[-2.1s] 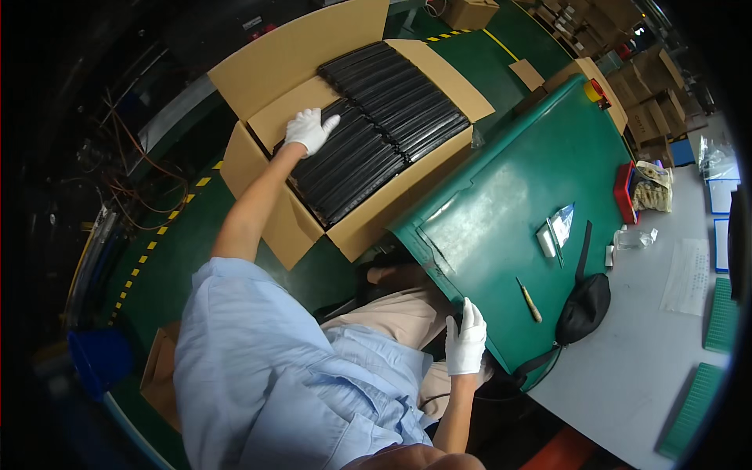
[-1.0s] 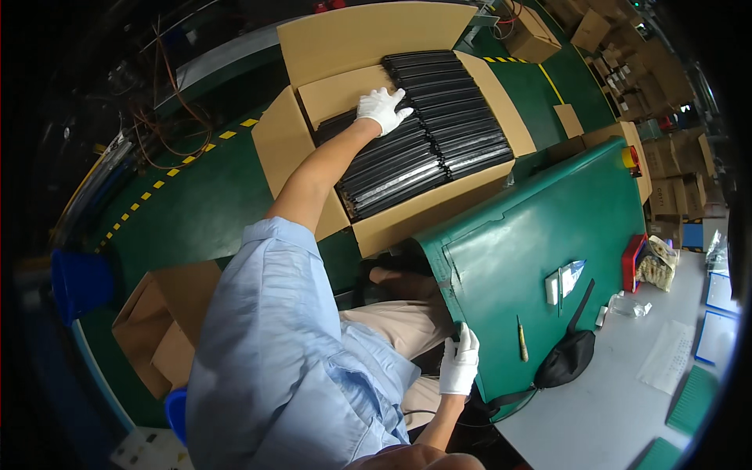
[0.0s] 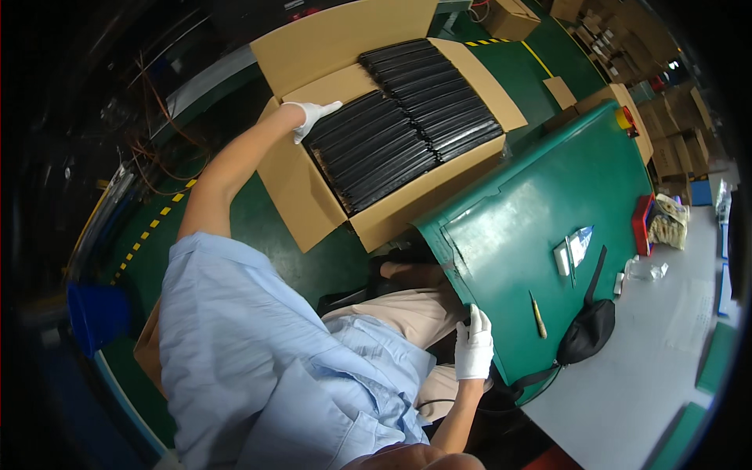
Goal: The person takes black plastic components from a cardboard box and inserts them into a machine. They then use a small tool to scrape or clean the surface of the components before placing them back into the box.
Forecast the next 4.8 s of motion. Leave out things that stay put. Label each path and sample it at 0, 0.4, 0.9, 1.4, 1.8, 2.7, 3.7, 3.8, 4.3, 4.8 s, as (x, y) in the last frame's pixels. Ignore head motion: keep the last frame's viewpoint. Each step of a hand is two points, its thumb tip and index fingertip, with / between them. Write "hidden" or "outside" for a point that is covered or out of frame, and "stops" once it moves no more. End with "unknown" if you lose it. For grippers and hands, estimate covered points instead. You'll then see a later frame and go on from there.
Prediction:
left hand: (295, 140)/(339, 105) (300, 137)/(331, 106) (334, 110)/(337, 95) (458, 136)/(478, 116) (571, 381)/(594, 385) outside outside outside outside outside
right hand: (463, 326)/(474, 306) (461, 331)/(472, 315) (497, 457)/(518, 457) outside stops

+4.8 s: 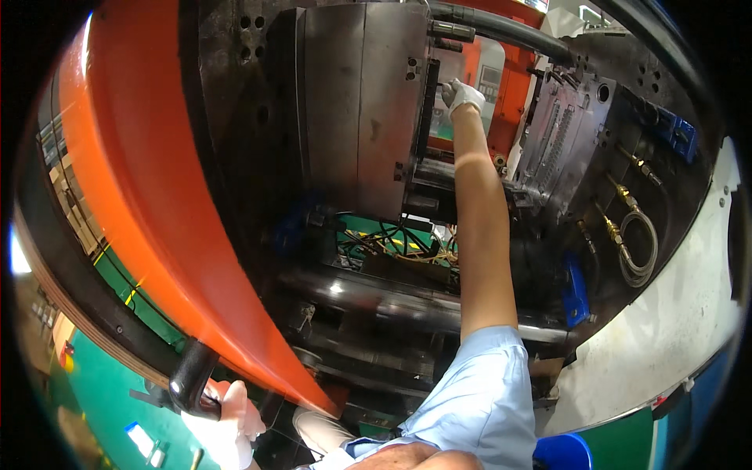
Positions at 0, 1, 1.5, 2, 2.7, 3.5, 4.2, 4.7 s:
orange sliding machine door with window: (141, 211) (186, 211) (217, 272) (225, 226) (146, 376) (143, 378) (434, 266) (456, 288)
long black plastic grille: hidden hidden hidden hidden (440, 120) (480, 138) hidden hidden
long black plastic grille: hidden hidden hidden hidden (426, 105) (456, 113) (661, 457) outside
small black plastic sprue: (443, 86) (503, 24) hidden hidden hidden hidden hidden hidden
left hand: (236, 377)/(227, 391) (237, 370)/(229, 393) (220, 370)/(233, 354) (249, 368)/(238, 386) (245, 366)/(243, 380) (259, 366)/(254, 368) (488, 463)/(486, 439) (605, 454)/(598, 439)
right hand: (457, 78)/(451, 79) (499, 31)/(508, 33) (562, 431)/(559, 415) (503, 177)/(513, 183) (449, 67)/(457, 65) (465, 68)/(465, 83) unknown

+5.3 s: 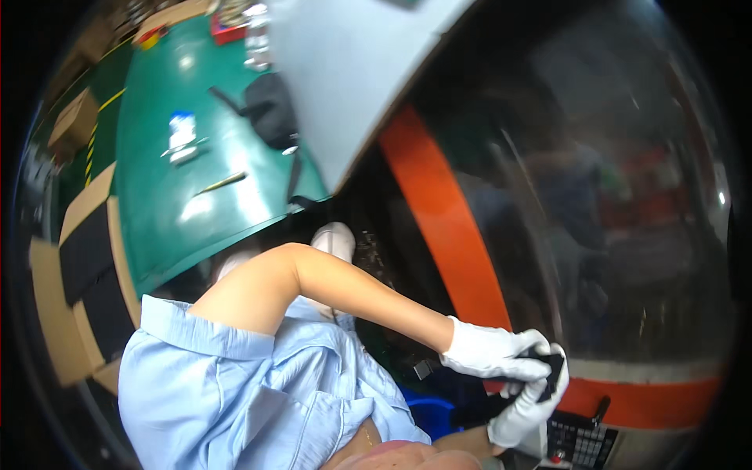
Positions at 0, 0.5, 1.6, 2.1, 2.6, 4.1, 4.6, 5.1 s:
long black plastic grille: (493, 411) hidden (225, 207) stops
long black plastic grille: (535, 376) (209, 218) (200, 275) (198, 273) (213, 271) hidden (207, 274) (196, 276)
clear packet with blue top and white contents: (182, 136) (182, 136) (182, 136) (181, 137) (190, 195) (223, 227) (193, 157) (206, 127)
slim green utility knife: (184, 147) (184, 147) (219, 142) (206, 147) (189, 154) (189, 154) (189, 154) (207, 142)
left hand: (540, 375)/(538, 360) (216, 212)/(205, 205) (189, 248)/(186, 247) (191, 249)/(180, 250) (205, 254)/(196, 253) (214, 257)/(202, 246) (201, 254)/(194, 264) (192, 251)/(186, 264)
right hand: (543, 377)/(556, 353) (239, 204)/(244, 179) (238, 149)/(245, 143) (179, 157)/(193, 149) (187, 242)/(194, 212) (208, 266)/(197, 227) (185, 199)/(205, 184) (197, 160)/(209, 151)

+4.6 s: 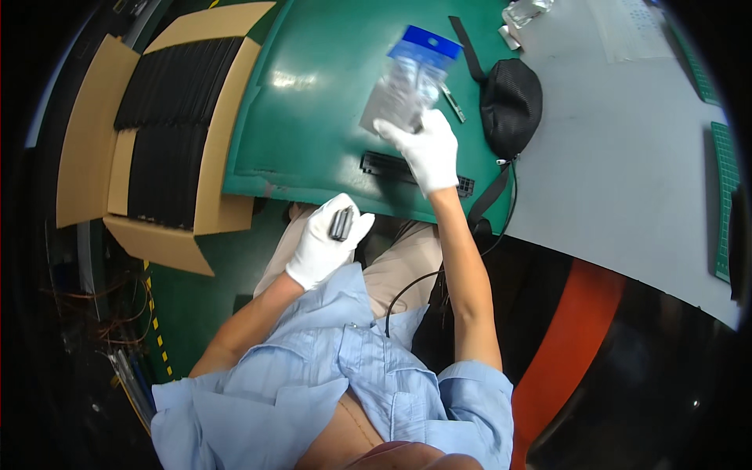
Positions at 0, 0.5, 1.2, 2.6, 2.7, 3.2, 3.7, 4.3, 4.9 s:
long black plastic grille: (341, 224) (324, 211) (335, 214) (351, 264) (331, 243) (315, 245) (329, 265) (318, 247) (326, 267)
clear packet with blue top and white contents: (409, 82) (423, 50) (405, 55) (405, 55) (405, 55) (405, 55) (405, 55) (405, 55) hidden
slim green utility knife: (451, 102) (452, 91) (453, 80) (416, 82) stops
scraper tool with yellowish handle: (416, 135) (416, 135) (416, 135) (410, 136) (411, 130) (404, 212) (391, 267) (354, 331) (332, 292)
left hand: (369, 220)/(351, 224) (357, 207)/(339, 216) (364, 212)/(346, 216) (385, 263)/(366, 261) (363, 244)/(343, 242) (344, 246)/(324, 245) (347, 268)/(338, 262) (302, 214)/(320, 200) (340, 234)/(348, 248)
right hand: (377, 128)/(409, 127) (399, 82)/(414, 79) (453, 95)/(464, 89) (419, 140)/(423, 128) (416, 136)/(424, 130) (404, 216)/(398, 203) (367, 266)/(363, 270) (329, 301)/(341, 289) (341, 289)/(343, 284)

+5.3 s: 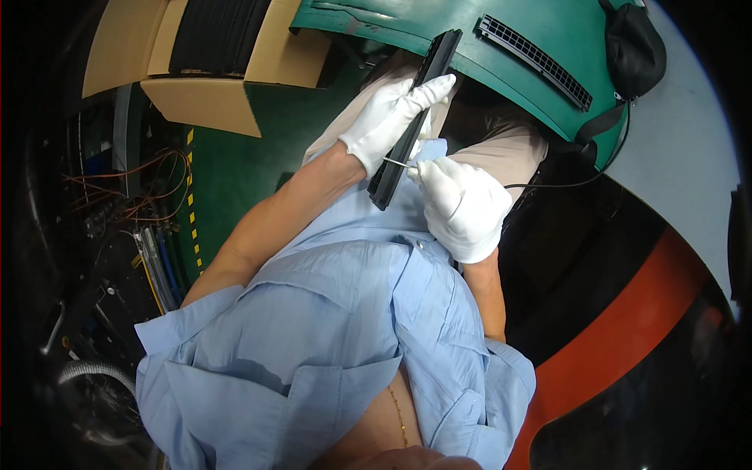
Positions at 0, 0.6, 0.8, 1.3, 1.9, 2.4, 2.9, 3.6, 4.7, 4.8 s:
long black plastic grille: (414, 120) (406, 108) (402, 111) (408, 152) (422, 160) (444, 144) (444, 134) (446, 162) (404, 55) (414, 65)
scraper tool with yellowish handle: (415, 168) (393, 209) (397, 208) (419, 180) (484, 120) (535, 114) (472, 121) (468, 166) (443, 133) (438, 104)
left hand: (446, 80)/(441, 104) (435, 65)/(432, 93) (422, 62)/(429, 96) (399, 109)/(414, 158) (413, 126)/(412, 176) (435, 118)/(439, 136) (433, 61)/(440, 136) (443, 92)/(440, 163) (431, 12)/(439, 34) (445, 20)/(449, 48)
right hand: (433, 179)/(425, 165) (397, 215)/(403, 204) (396, 212)/(408, 199) (426, 188)/(433, 182) (486, 126)/(497, 124) (500, 101)/(502, 80) (476, 126)/(490, 126) (485, 182)/(480, 166) (437, 137)/(456, 117) (440, 111)/(448, 105)

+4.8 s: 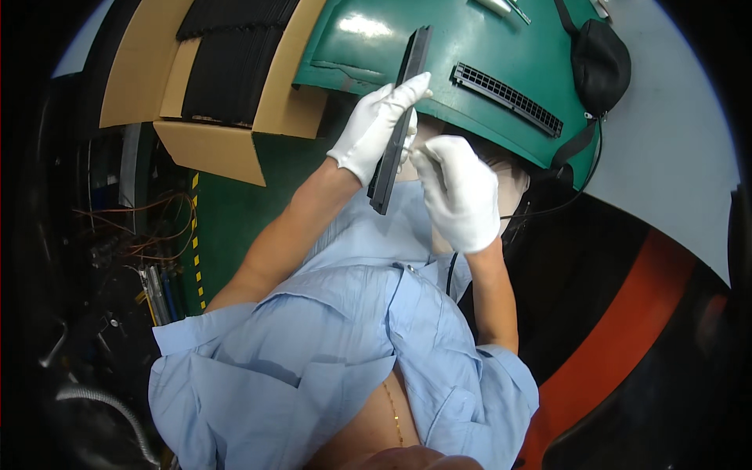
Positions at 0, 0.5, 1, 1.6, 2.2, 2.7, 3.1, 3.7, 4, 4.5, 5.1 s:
long black plastic grille: (399, 120) (398, 122) (404, 144) (406, 186) (418, 168) (419, 181) (422, 189) (345, 135) (338, 113) (369, 117) (400, 28)
scraper tool with yellowish handle: (419, 153) (393, 205) (403, 196) (444, 154) (469, 153) (440, 173) (444, 213) (482, 168) (455, 190) (440, 220) (455, 141)
left hand: (421, 79)/(428, 101) (423, 85)/(424, 105) (397, 91)/(415, 137) (393, 152)/(407, 198) (405, 134)/(416, 155) (415, 121)/(414, 182) (426, 132)/(421, 189) (299, 32)/(290, 94) (269, 18)/(294, 44) (299, 37)/(350, 41) (411, 45)/(387, 17)
right hand: (421, 158)/(428, 153) (406, 218)/(400, 205) (417, 214)/(410, 197) (455, 172)/(454, 156) (428, 144)/(438, 113) (447, 182)/(452, 176) (446, 223)/(450, 209) (451, 168)/(456, 143) (406, 190)/(408, 175) (409, 191)/(422, 174) (443, 132)/(445, 122)

